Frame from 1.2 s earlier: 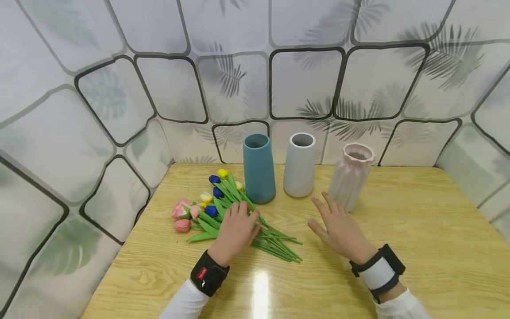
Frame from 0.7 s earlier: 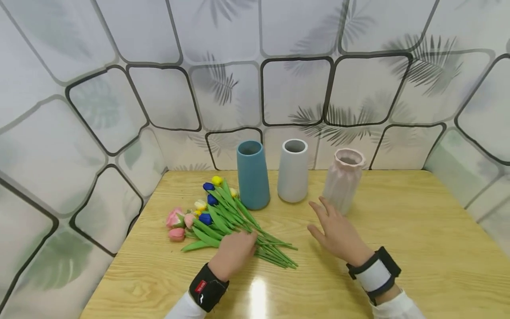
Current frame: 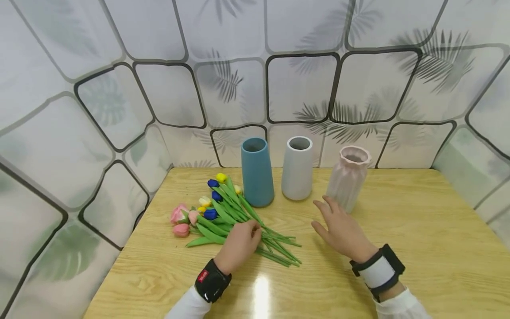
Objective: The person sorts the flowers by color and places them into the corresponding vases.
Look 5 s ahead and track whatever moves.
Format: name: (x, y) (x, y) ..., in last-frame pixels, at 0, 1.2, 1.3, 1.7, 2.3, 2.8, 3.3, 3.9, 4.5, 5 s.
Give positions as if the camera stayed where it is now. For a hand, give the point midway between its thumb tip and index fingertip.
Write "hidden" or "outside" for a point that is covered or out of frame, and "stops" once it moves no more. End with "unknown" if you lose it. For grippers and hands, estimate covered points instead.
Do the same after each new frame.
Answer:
blue tulip: (211, 214) (209, 215) (209, 212) (208, 206) (209, 200) (208, 193) (217, 186) (239, 166) (275, 152) (298, 143)
left hand: (263, 231) (254, 218) (254, 218) (256, 217) (259, 215) (261, 212) (271, 209) (294, 187) (321, 168) (335, 153)
right hand: (313, 211) (318, 209) (322, 208) (339, 204) (354, 187) (354, 179) stops

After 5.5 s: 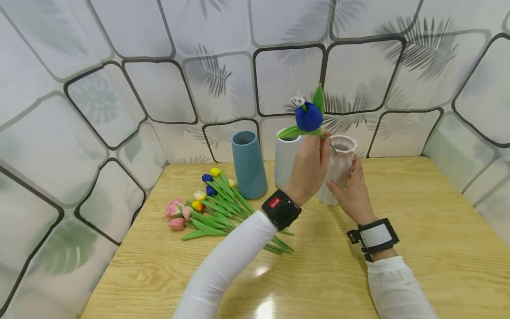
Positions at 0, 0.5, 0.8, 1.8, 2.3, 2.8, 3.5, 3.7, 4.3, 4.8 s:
blue tulip: (308, 117) (322, 117) (326, 120) (340, 133) (335, 133) stops
left hand: (329, 136) (335, 133) (336, 139) (336, 148) (332, 150) (319, 164) (283, 193) (269, 195) (244, 210) (256, 216)

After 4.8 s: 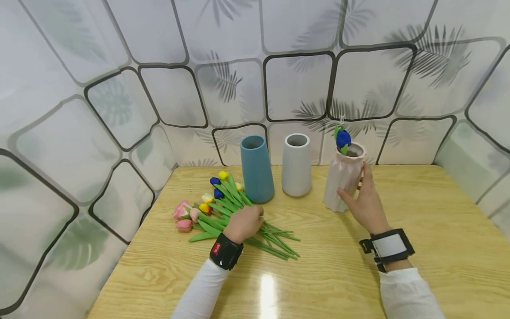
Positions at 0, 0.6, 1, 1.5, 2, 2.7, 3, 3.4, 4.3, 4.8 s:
blue tulip: (215, 181) (215, 181) (215, 181) (213, 181) (208, 184) (210, 184) (214, 183) (195, 195) (224, 202) (267, 201)
left hand: (263, 219) (266, 220) (269, 224) (264, 212) (257, 197) (260, 199) (264, 198) (269, 193) (305, 189) (327, 173)

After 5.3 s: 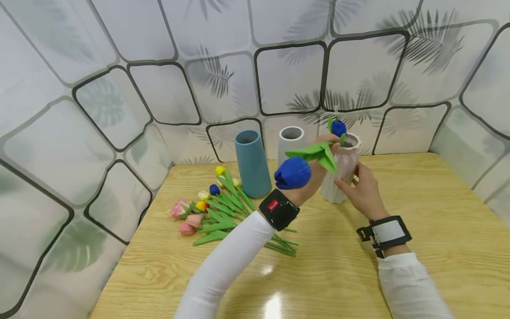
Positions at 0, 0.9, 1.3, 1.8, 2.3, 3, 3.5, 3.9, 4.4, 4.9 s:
blue tulip: (292, 174) (339, 121) (364, 114) (352, 126) stops
left hand: (335, 147) (340, 142) (335, 147) (325, 164) (314, 170) (280, 180) (251, 173) (239, 170) (218, 172) (216, 172)
right hand: (341, 170) (342, 170) (341, 170) (341, 170) (348, 169) (350, 170) (299, 195) (270, 219) (267, 225) (267, 217)

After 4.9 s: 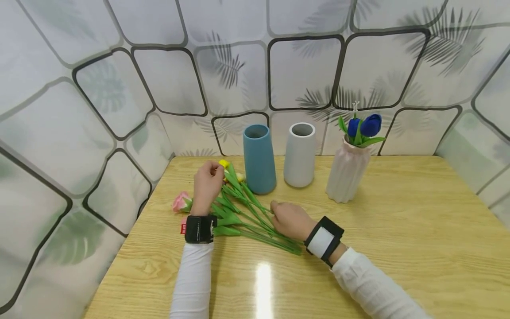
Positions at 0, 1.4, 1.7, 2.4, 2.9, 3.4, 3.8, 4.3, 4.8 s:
blue tulip: hidden (269, 143) (323, 146) (411, 129) outside (505, 152) (450, 140) (430, 98) (457, 108)
left hand: (223, 167) (235, 168) (259, 175) (327, 175) (345, 162) stops
right hand: (273, 215) (302, 190) (315, 185) (363, 164) (404, 129) (402, 120) (380, 127) (379, 136) (388, 141)

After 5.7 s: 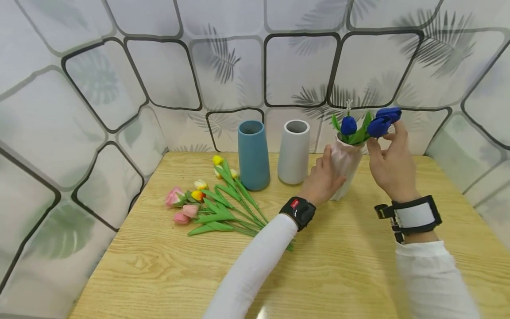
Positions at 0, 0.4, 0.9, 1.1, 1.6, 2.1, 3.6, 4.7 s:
left hand: (336, 161) (326, 169) (318, 182) (309, 183) (283, 173) (242, 186) (269, 208) (272, 186)
right hand: (380, 129) (367, 154) (362, 168) (359, 168) (359, 168) (356, 169) (328, 178) (320, 182)

